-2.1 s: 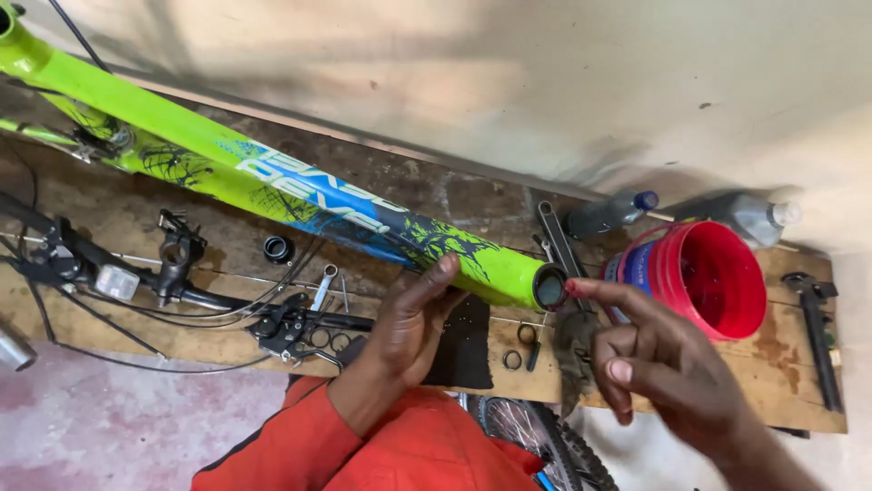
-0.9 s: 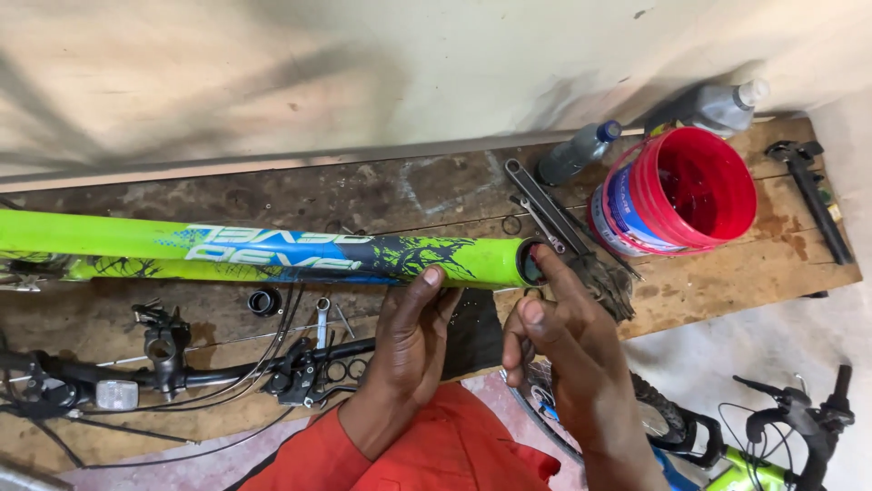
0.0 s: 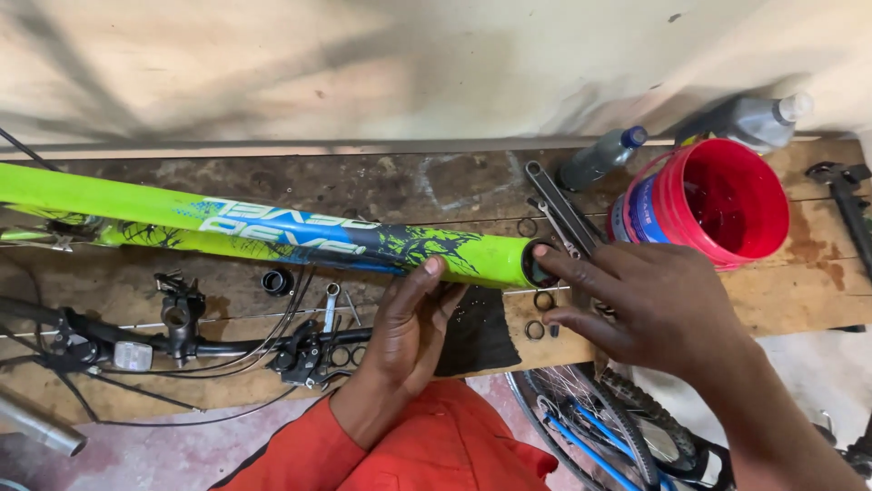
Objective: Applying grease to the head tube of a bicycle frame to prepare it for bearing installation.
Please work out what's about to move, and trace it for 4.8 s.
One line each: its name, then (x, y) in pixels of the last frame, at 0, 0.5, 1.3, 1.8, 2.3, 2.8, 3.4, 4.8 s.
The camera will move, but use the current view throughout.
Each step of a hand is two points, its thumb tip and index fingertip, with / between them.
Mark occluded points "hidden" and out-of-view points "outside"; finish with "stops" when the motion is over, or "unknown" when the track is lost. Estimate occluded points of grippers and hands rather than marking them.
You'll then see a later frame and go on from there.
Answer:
right hand: (555, 315)/(539, 256) (570, 304)/(555, 250) (554, 323)/(571, 282) (540, 313)/(541, 253) (560, 328)/(577, 281) (471, 359)/(477, 315) (453, 357)/(456, 319) (571, 336)/(553, 274)

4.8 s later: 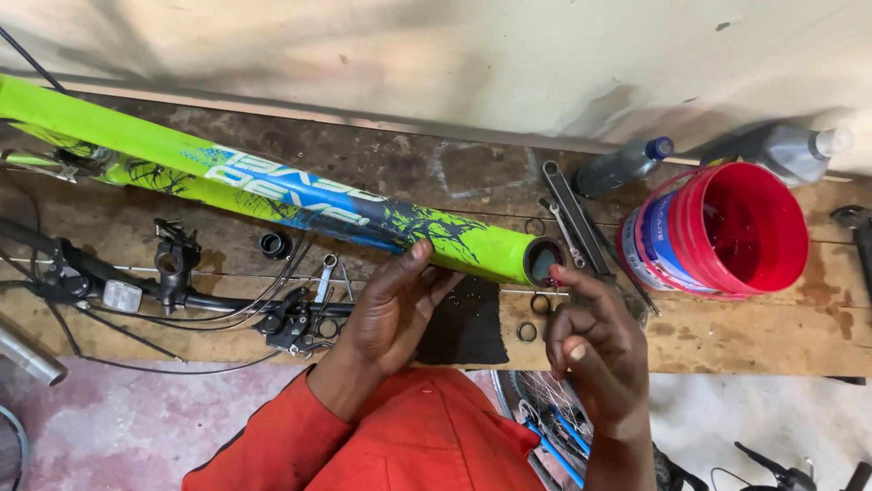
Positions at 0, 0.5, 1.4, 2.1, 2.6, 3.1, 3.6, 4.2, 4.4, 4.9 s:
left hand: (422, 249)/(439, 230) (425, 249)/(444, 233) (423, 251)/(443, 237) (423, 250)/(442, 237) (423, 250)/(443, 236) (422, 252)/(441, 237) (422, 260)/(441, 249) (422, 242)/(436, 240) stops
right hand: (565, 339)/(557, 274) (572, 341)/(553, 292) (592, 301)/(560, 267) (568, 309)/(553, 276) (570, 305)/(550, 275) (563, 319)/(551, 283) (572, 356)/(612, 292) (472, 332)/(489, 300) (438, 342)/(453, 295) (434, 351)/(448, 301)

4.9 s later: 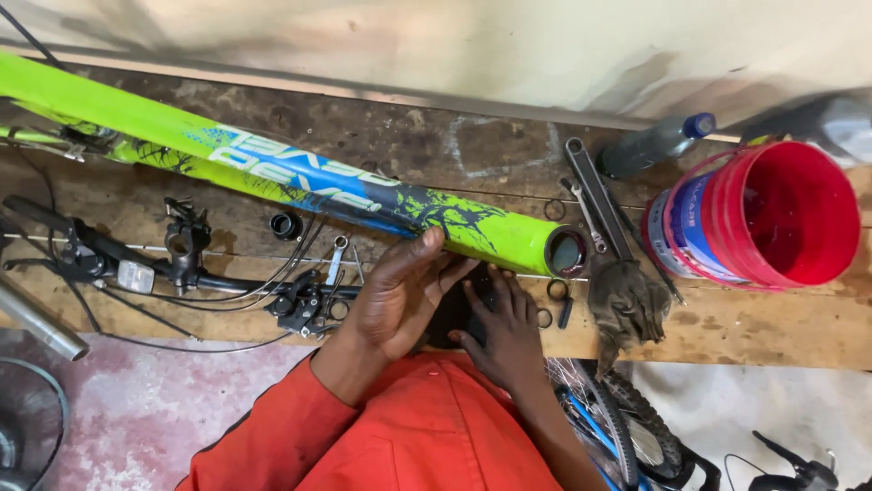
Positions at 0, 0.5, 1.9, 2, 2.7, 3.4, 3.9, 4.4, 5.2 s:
lime green and blue bicycle frame: (281, 168) (286, 164) (283, 174) (280, 173) (275, 185) stops
left hand: (440, 232)/(453, 231) (439, 231)/(450, 232) (436, 242)/(456, 224) (435, 244)/(457, 225) (435, 241)/(446, 247) (433, 243)/(448, 243) (435, 241)/(443, 244) (434, 240)/(447, 245) (436, 248)/(456, 234)
right hand: (449, 337)/(464, 286) (542, 315)/(505, 276) (747, 330)/(632, 268) (747, 318)/(635, 251) (707, 293)/(598, 247) (677, 298)/(595, 258) (685, 305)/(597, 258) (656, 330)/(590, 273) (685, 317)/(594, 260)

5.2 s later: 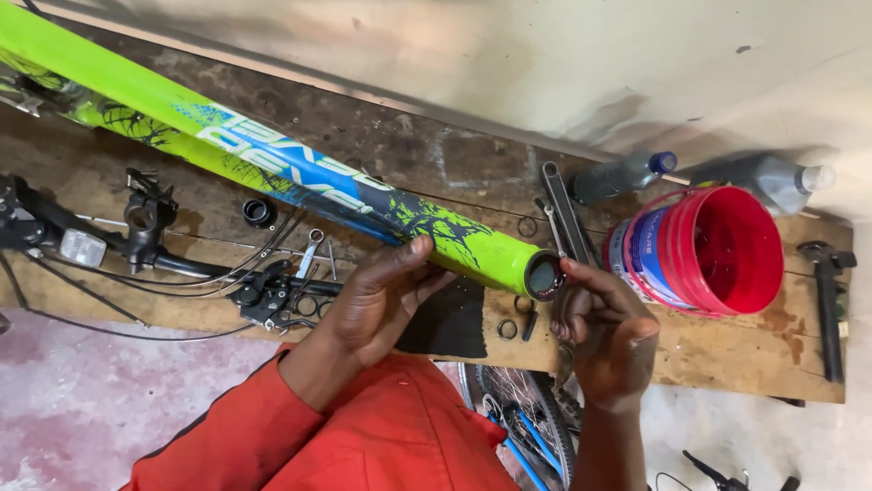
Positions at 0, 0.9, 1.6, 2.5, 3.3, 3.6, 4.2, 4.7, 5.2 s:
right hand: (650, 324)/(570, 270) (590, 359)/(569, 293) (607, 387)/(566, 325) (627, 366)/(578, 303) (608, 368)/(573, 309) (586, 376)/(561, 316) (575, 378)/(554, 318) (580, 373)/(549, 312) (572, 375)/(552, 303)

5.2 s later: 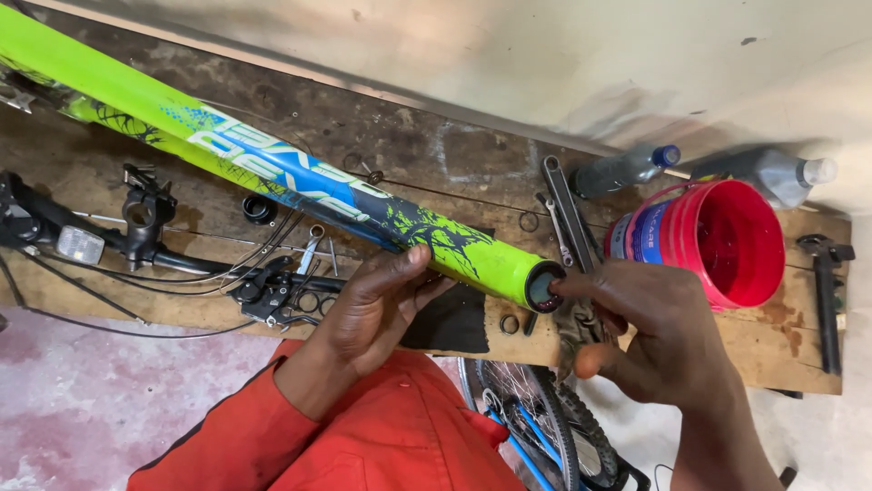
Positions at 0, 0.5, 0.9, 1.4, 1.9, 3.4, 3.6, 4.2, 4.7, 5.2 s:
lime green and blue bicycle frame: (267, 162) (265, 162) (264, 159) (261, 160) (261, 159) (276, 174) (274, 175) (273, 175) (274, 174) (287, 183)
right hand: (581, 369)/(559, 298) (648, 357)/(569, 292) (609, 379)/(559, 308) (614, 382)/(566, 307) (579, 374)/(554, 310) (630, 380)/(553, 321) (619, 394)/(548, 317) (712, 367)/(588, 324) (732, 309)/(572, 279) (483, 334)/(497, 291)

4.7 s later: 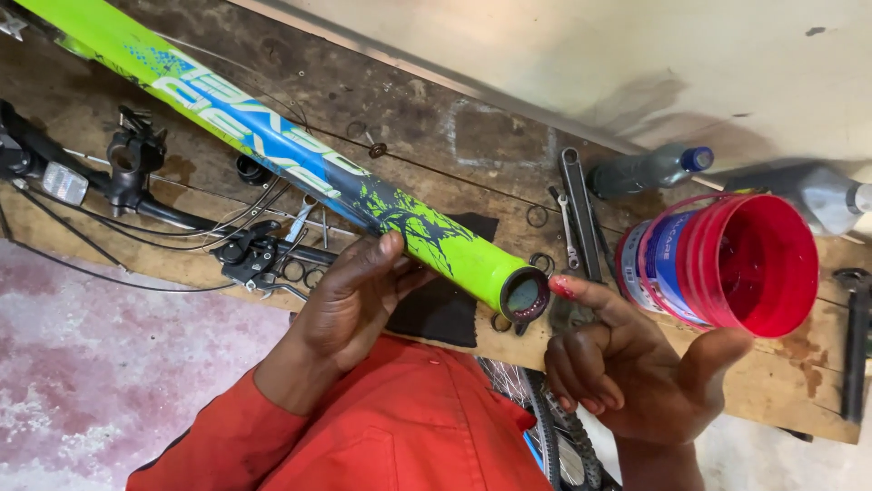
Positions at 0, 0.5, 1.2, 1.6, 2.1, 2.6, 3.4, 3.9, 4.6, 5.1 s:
lime green and blue bicycle frame: (240, 124) (249, 134) (252, 132) (256, 122) (264, 120) (266, 121) (263, 119) (263, 120) (283, 125) (288, 120)
left hand: (396, 242)/(422, 229) (400, 229)/(422, 228) (403, 229)/(427, 227) (404, 222)/(429, 220) (411, 226)/(436, 212) (410, 231)/(435, 217) (410, 231)/(436, 217) (410, 234)/(436, 223) (416, 237)/(448, 213) (413, 240)/(443, 217)
right hand: (739, 341)/(558, 281) (468, 329)/(489, 285) (426, 322)/(436, 270) (496, 296)/(472, 278) (678, 381)/(581, 314) (645, 391)/(542, 281) (589, 386)/(529, 279) (508, 403)/(537, 291) (615, 400)/(549, 306) (611, 383)/(529, 304)

